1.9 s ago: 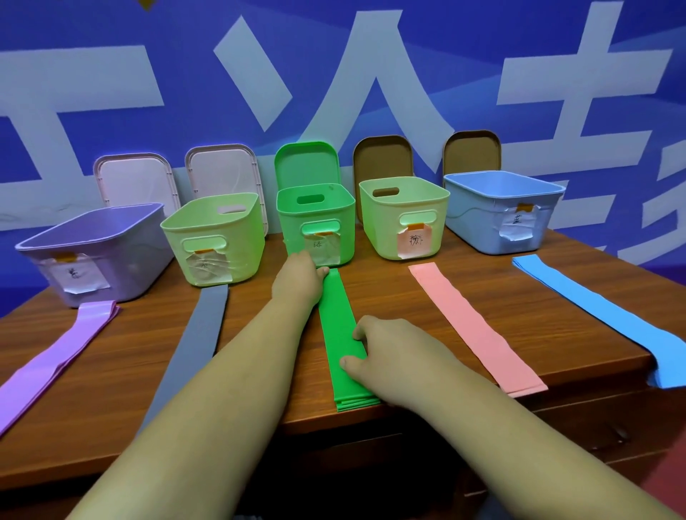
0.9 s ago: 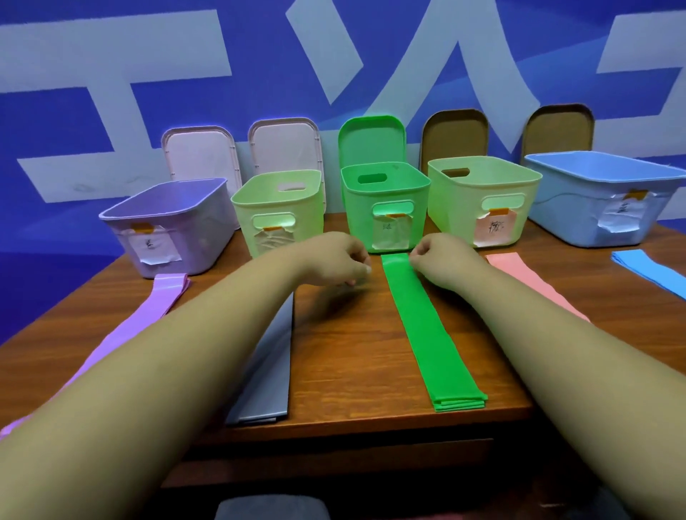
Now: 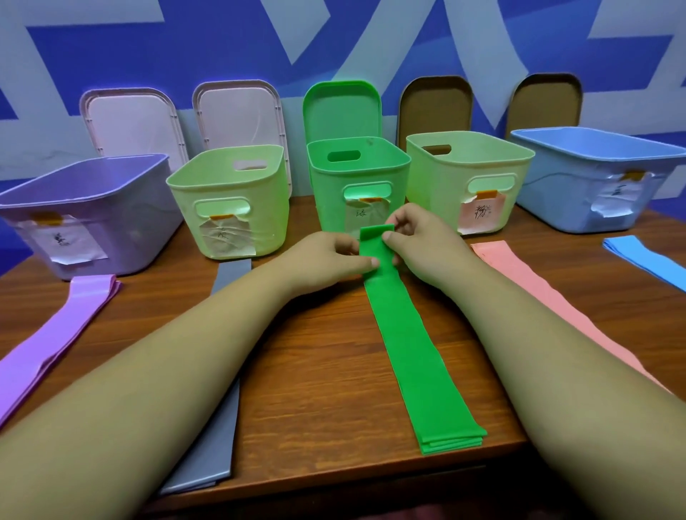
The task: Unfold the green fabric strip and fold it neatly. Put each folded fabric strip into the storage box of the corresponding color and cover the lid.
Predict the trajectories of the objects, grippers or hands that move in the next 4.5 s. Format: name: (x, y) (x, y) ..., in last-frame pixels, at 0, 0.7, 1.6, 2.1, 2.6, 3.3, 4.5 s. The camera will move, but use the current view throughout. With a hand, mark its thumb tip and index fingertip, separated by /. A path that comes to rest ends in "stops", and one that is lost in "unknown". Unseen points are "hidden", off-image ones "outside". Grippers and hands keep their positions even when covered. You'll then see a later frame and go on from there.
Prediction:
green fabric strip: (401, 327) (409, 341) (416, 356) (406, 332) (383, 282) (387, 303) (379, 275)
left hand: (377, 261)/(370, 264) (373, 291)/(376, 273) (388, 288)/(384, 287) (384, 268)/(380, 270) (373, 263)/(370, 256) (358, 290)/(367, 267) (371, 248)/(367, 248)
right hand: (384, 232)/(386, 230) (412, 279)/(397, 273) (425, 312)/(403, 326) (386, 275)/(386, 266) (379, 235)/(378, 223) (402, 312)/(381, 287) (399, 307)/(383, 271)

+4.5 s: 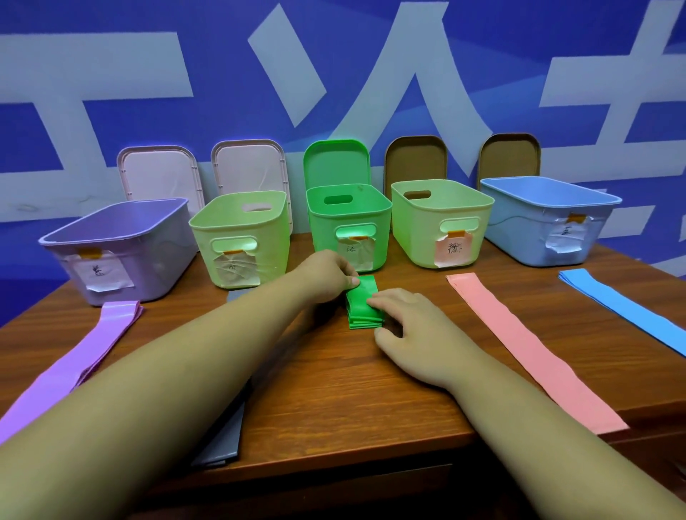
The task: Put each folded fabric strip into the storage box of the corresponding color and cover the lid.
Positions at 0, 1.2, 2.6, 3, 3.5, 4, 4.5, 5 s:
pink fabric strip: (523, 343) (523, 343) (529, 357) (536, 366) (532, 363) (502, 326) (502, 319) (510, 330)
left hand: (358, 278)/(355, 279) (461, 277)/(452, 273) (482, 304)/(487, 293) (478, 307)/(492, 297) (498, 312)/(500, 296) (498, 299)/(480, 272) (493, 303)/(487, 283) (486, 319)/(495, 297)
right hand: (379, 327)/(366, 298) (500, 270)/(489, 269) (525, 296)/(524, 292) (539, 334)/(526, 328) (515, 305)/(503, 282) (493, 276)/(489, 273) (515, 283)/(509, 275) (538, 335)/(524, 317)

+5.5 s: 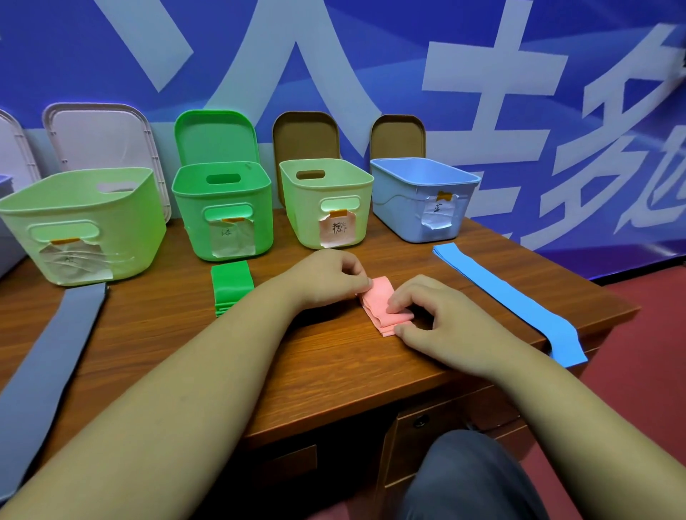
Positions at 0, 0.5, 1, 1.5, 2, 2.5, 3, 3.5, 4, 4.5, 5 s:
pink fabric strip: (384, 306) (366, 278) (356, 273) stops
blue fabric strip: (514, 299) (514, 299) (514, 299) (514, 299) (514, 299) (503, 298) (514, 302) (527, 310) (526, 308) (513, 300) (481, 274)
left hand: (370, 281)/(364, 285) (353, 255)/(348, 259) (345, 252)/(337, 254) (344, 240)/(340, 246) (427, 243)/(425, 251) (442, 246)/(440, 239) (459, 256)/(454, 243) (468, 268)/(473, 261) (481, 268)/(472, 270) (466, 259)/(463, 258) (458, 260)/(451, 244)
right hand: (401, 330)/(388, 315) (382, 301)/(368, 283) (371, 293)/(359, 269) (384, 289)/(369, 277) (480, 244)/(467, 250) (462, 248)/(450, 231) (476, 244)/(467, 242) (514, 278)/(503, 273) (512, 261)/(497, 270) (481, 252)/(463, 251) (479, 236)/(469, 228)

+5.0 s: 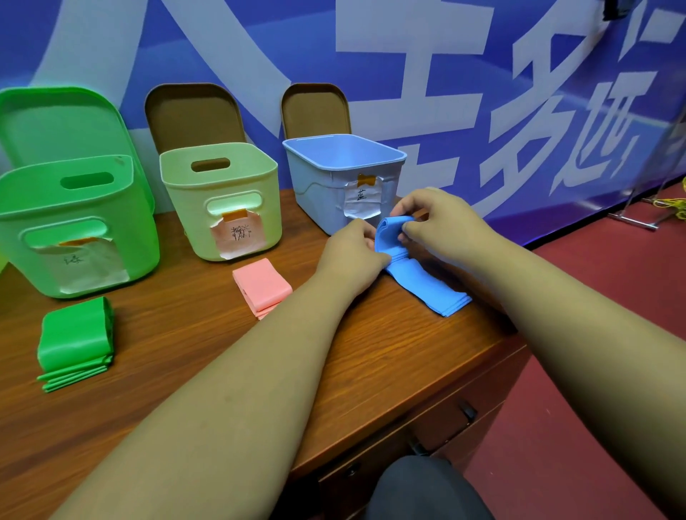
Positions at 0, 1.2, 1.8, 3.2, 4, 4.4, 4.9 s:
blue fabric strip: (413, 273) (424, 274) (399, 257) hidden hidden hidden hidden
left hand: (388, 257)/(379, 238) (403, 259)/(393, 237) (372, 233)/(368, 229) outside outside outside outside
right hand: (408, 227)/(395, 218) (435, 298)/(436, 283) (408, 271)/(408, 260) outside outside outside outside

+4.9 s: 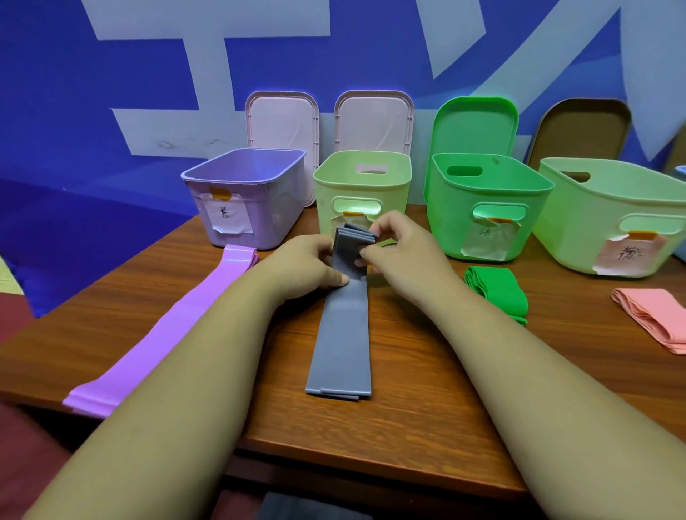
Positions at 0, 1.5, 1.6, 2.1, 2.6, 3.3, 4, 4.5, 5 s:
gray fabric strip: (345, 312) (344, 331) (344, 330) (348, 324) (350, 276) (342, 289) (340, 270) stops
left hand: (347, 281)/(352, 261) (333, 285)/(347, 281) (337, 292)/(347, 285) (341, 284)/(342, 264) (341, 274)/(343, 251) (308, 277)/(330, 269) (335, 244)/(334, 245) (311, 239)/(321, 244) (221, 250)/(226, 259)
right hand: (365, 253)/(370, 240) (368, 299)/(349, 313) (371, 287)/(354, 309) (354, 276)/(365, 281) (363, 236)/(364, 223) (359, 316)/(337, 274) (356, 282)/(341, 259) (359, 291)/(347, 252) (283, 264)/(268, 266)

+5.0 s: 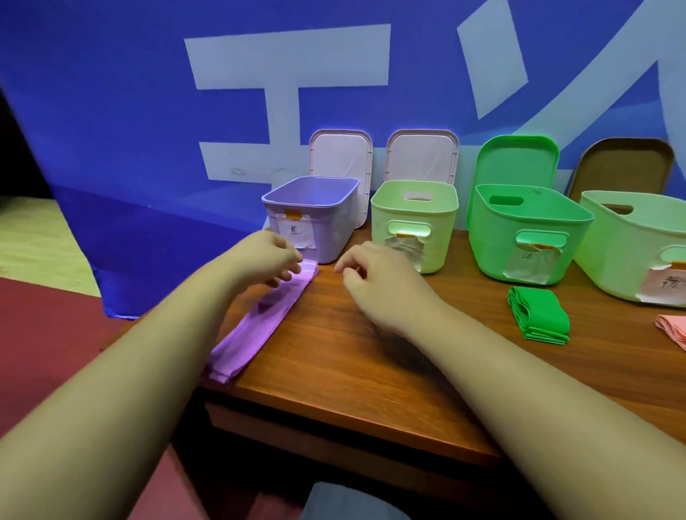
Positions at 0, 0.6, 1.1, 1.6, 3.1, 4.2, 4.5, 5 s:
purple fabric strip: (260, 322) (257, 317) (254, 315) (260, 294) (257, 304) (254, 283) (253, 287) (251, 293)
left hand: (294, 260)/(297, 268) (292, 269)/(294, 264) (289, 276)/(288, 254) (285, 264)/(291, 254) (274, 271)/(284, 263) (257, 279)/(274, 268) (265, 269)/(276, 267) (272, 275)/(281, 273)
right hand: (350, 272)/(337, 274) (307, 262)/(319, 265) (305, 258)/(308, 253) (299, 246)/(295, 228) (288, 271)/(292, 277) (273, 299)/(267, 274) (273, 286)/(269, 288) (280, 289)/(265, 288)

